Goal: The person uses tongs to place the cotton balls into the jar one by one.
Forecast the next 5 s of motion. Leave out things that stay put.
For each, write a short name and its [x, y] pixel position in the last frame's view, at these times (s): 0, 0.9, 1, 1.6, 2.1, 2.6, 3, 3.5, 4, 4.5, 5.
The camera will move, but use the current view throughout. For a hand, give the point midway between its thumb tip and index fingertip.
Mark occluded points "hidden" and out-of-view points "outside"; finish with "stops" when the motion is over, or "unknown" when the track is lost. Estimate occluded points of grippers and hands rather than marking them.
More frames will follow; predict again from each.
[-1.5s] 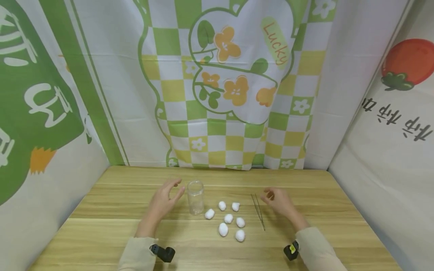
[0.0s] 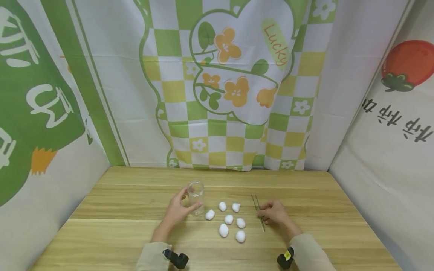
metal tongs: [259, 213] [260, 213] [259, 213] [261, 210] [259, 205] [258, 206] [256, 205] [254, 208] [254, 207] [253, 207] [251, 208]

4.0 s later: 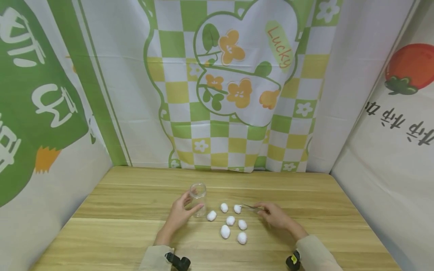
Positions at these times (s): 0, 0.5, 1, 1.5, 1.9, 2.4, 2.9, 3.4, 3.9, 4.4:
metal tongs: [256, 209] [254, 208] [253, 209] [251, 209] [250, 209] [250, 208] [251, 205] [250, 202] [246, 199] [243, 197]
white cotton ball: [237, 209] [237, 209] [235, 208] [235, 208] [234, 209] [235, 207] [236, 204] [235, 200] [231, 196] [227, 193]
right hand: [249, 207] [247, 207] [246, 208] [243, 208] [243, 208] [244, 206] [245, 204] [245, 201] [242, 197] [238, 195]

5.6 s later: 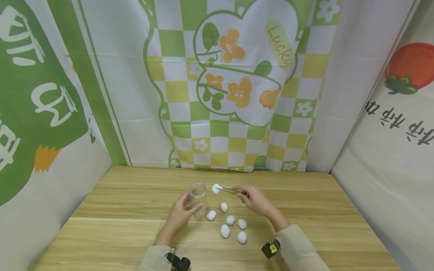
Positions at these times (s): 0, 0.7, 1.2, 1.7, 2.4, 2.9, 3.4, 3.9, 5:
metal tongs: [233, 192] [226, 187] [221, 187] [217, 191] [217, 191] [220, 190] [226, 190] [231, 191] [237, 203]
white cotton ball: [216, 188] [208, 185] [203, 185] [199, 189] [200, 189] [198, 212] stops
right hand: [228, 191] [221, 186] [216, 187] [212, 190] [212, 190] [213, 190] [220, 189] [224, 191] [230, 201]

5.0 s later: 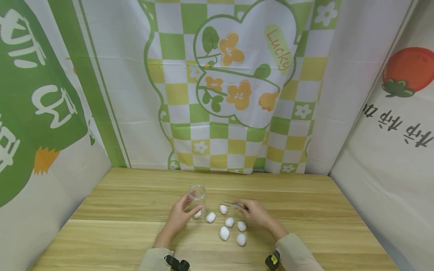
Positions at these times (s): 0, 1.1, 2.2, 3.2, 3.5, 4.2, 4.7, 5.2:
white cotton ball: [223, 209] [223, 209] [222, 210] [223, 210] [223, 209] [223, 207] [223, 204] [222, 200]

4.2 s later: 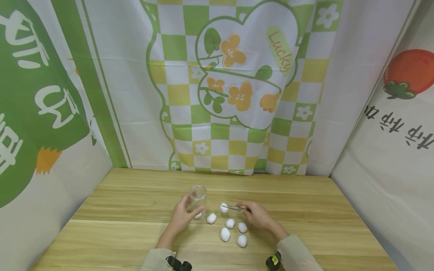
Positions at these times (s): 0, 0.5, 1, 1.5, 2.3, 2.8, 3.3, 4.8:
metal tongs: [237, 208] [238, 205] [238, 202] [236, 200] [232, 196] [230, 194] [228, 190] [217, 189]
white cotton ball: [224, 208] [224, 205] [223, 201] [221, 198] [217, 194] [216, 192] [213, 189] [201, 188]
right hand: [232, 207] [232, 204] [232, 201] [230, 199] [227, 194] [225, 192] [223, 190] [211, 189]

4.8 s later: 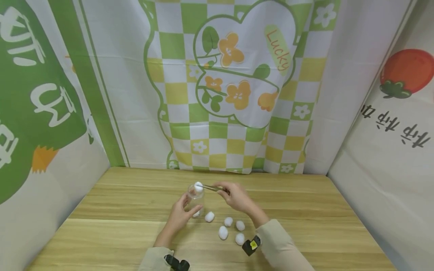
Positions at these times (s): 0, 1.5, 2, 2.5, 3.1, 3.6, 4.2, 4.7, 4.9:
metal tongs: [215, 188] [213, 191] [216, 193] [219, 194] [223, 199] [225, 207] [225, 214] stops
white cotton ball: [199, 187] [200, 205] stops
right hand: [209, 187] [208, 191] [211, 192] [216, 194] [219, 199] [220, 205] [220, 212] stops

